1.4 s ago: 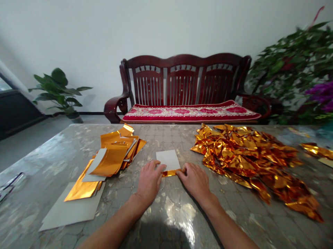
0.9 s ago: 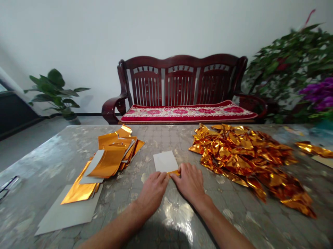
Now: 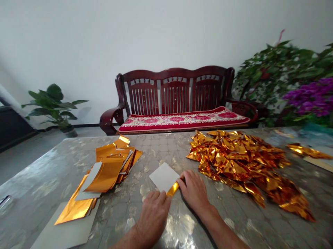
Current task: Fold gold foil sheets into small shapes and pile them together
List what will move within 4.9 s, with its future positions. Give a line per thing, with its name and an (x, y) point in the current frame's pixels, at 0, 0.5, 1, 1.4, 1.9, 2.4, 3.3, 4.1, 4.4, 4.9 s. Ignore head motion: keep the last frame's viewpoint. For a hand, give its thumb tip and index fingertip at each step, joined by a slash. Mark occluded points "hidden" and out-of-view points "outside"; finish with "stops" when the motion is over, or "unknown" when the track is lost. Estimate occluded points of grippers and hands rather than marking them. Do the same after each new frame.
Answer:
gold foil sheet with white back: (165, 179) (154, 177) (168, 177) (172, 174) (171, 175) (170, 176) (170, 175) (169, 177) (168, 182) (167, 185)
left hand: (167, 205)/(170, 203) (166, 190)/(170, 176) (160, 185)/(165, 177) (166, 188)/(169, 185) (164, 185)/(163, 189) (164, 183)/(161, 187) (164, 184)/(166, 179) (163, 201)/(167, 196) (167, 206)/(170, 205) (169, 191)/(173, 178)
right hand: (180, 178)/(181, 180) (175, 188)/(171, 182) (177, 181)/(175, 183) (173, 185)/(170, 183) (177, 184)/(174, 187) (179, 181)/(179, 184) (178, 181)/(179, 180) (187, 185)/(180, 183) (180, 181)/(182, 179) (178, 181)/(177, 179)

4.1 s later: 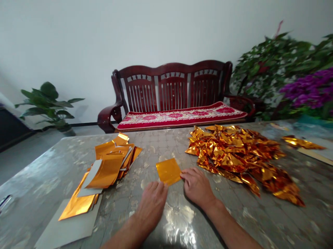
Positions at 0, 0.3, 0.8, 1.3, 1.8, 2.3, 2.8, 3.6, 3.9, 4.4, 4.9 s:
gold foil sheet with white back: (169, 172) (168, 176) (167, 179) (166, 172) (172, 170) (171, 172) (170, 172) (170, 172) (171, 173) (174, 178) (169, 188)
left hand: (164, 194)/(167, 189) (168, 199)/(171, 198) (170, 184)/(173, 172) (162, 178)/(163, 179) (166, 181)/(169, 177) (165, 179)/(164, 182) (164, 176)/(160, 180) (166, 187)/(169, 185) (161, 191)/(167, 181) (166, 183)/(166, 173) (162, 177)/(169, 170)
right hand: (186, 178)/(179, 177) (180, 175)/(181, 173) (178, 175)/(176, 173) (177, 177)/(174, 174) (176, 179)/(174, 180) (177, 178)/(176, 180) (178, 176)/(178, 178) (174, 184)/(170, 182) (181, 181)/(178, 183) (178, 191)/(178, 198) (177, 180)/(170, 182)

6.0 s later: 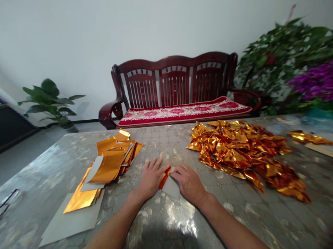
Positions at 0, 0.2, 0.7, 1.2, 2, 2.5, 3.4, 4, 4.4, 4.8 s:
gold foil sheet with white back: (171, 184) (170, 182) (170, 179) (170, 179) (170, 176) (170, 172) stops
left hand: (163, 173)/(170, 165) (160, 169)/(164, 161) (175, 193)/(174, 190) (179, 200)/(179, 192) (164, 191)/(168, 181) (164, 178)/(166, 178) (160, 172)/(158, 176) (159, 172)/(157, 177) (159, 173)/(157, 177) (158, 173)/(156, 172)
right hand: (175, 177)/(170, 177) (175, 178)/(171, 177) (175, 175)/(172, 174) (175, 175)/(172, 173) (181, 180)/(177, 175) (180, 180)/(176, 173) (178, 167)/(178, 170) (178, 168)/(178, 169) stops

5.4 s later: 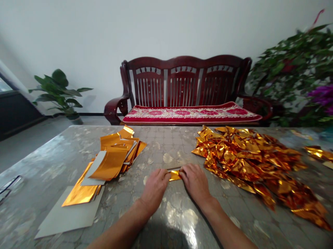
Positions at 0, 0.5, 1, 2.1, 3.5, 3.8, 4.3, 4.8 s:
gold foil sheet with white back: (174, 174) (174, 174) (170, 174) (173, 170) (169, 169) (167, 168) stops
left hand: (169, 181)/(171, 178) (173, 194)/(175, 179) (168, 199)/(170, 180) (163, 185)/(171, 185) (158, 179)/(165, 177) (157, 178)/(164, 177) (155, 178)/(163, 177) (159, 177)/(162, 179)
right hand: (181, 172)/(182, 173) (181, 169)/(181, 172) (178, 173)/(180, 171) (174, 179)/(175, 181) (169, 176)/(170, 176) (168, 177)/(169, 177) (167, 172)/(169, 174) (168, 170)/(169, 173)

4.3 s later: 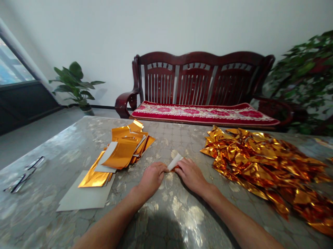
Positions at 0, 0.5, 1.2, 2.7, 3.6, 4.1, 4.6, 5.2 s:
left hand: (162, 172)/(171, 173) (167, 172)/(170, 174) (168, 171)/(168, 175) (170, 173)/(171, 174) stops

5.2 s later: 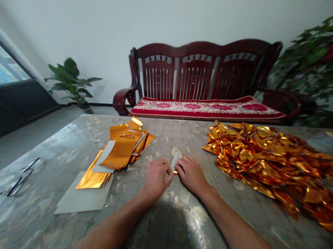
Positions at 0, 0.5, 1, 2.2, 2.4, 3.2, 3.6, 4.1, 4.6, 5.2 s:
gold foil sheet with white back: (175, 163) (176, 163) (176, 161) (180, 167) (180, 169) (181, 172) (181, 173) (180, 173) (180, 169) (174, 164)
left hand: (171, 172)/(170, 175) (171, 173)/(170, 171) (173, 173)/(177, 170) (179, 181)/(179, 182) (179, 181)/(179, 183) (181, 179)/(183, 169) (180, 180)/(183, 170) (180, 179)/(183, 170) (183, 186)/(182, 185) (173, 175)/(175, 173)
right hand: (177, 165)/(178, 168) (177, 165)/(179, 168) (178, 163)/(180, 164) (187, 160)/(188, 160) (187, 161)/(188, 163) (185, 163)/(183, 164) (184, 163)/(181, 163) (183, 165)/(182, 167) (187, 165)/(182, 162) (179, 169)/(175, 173)

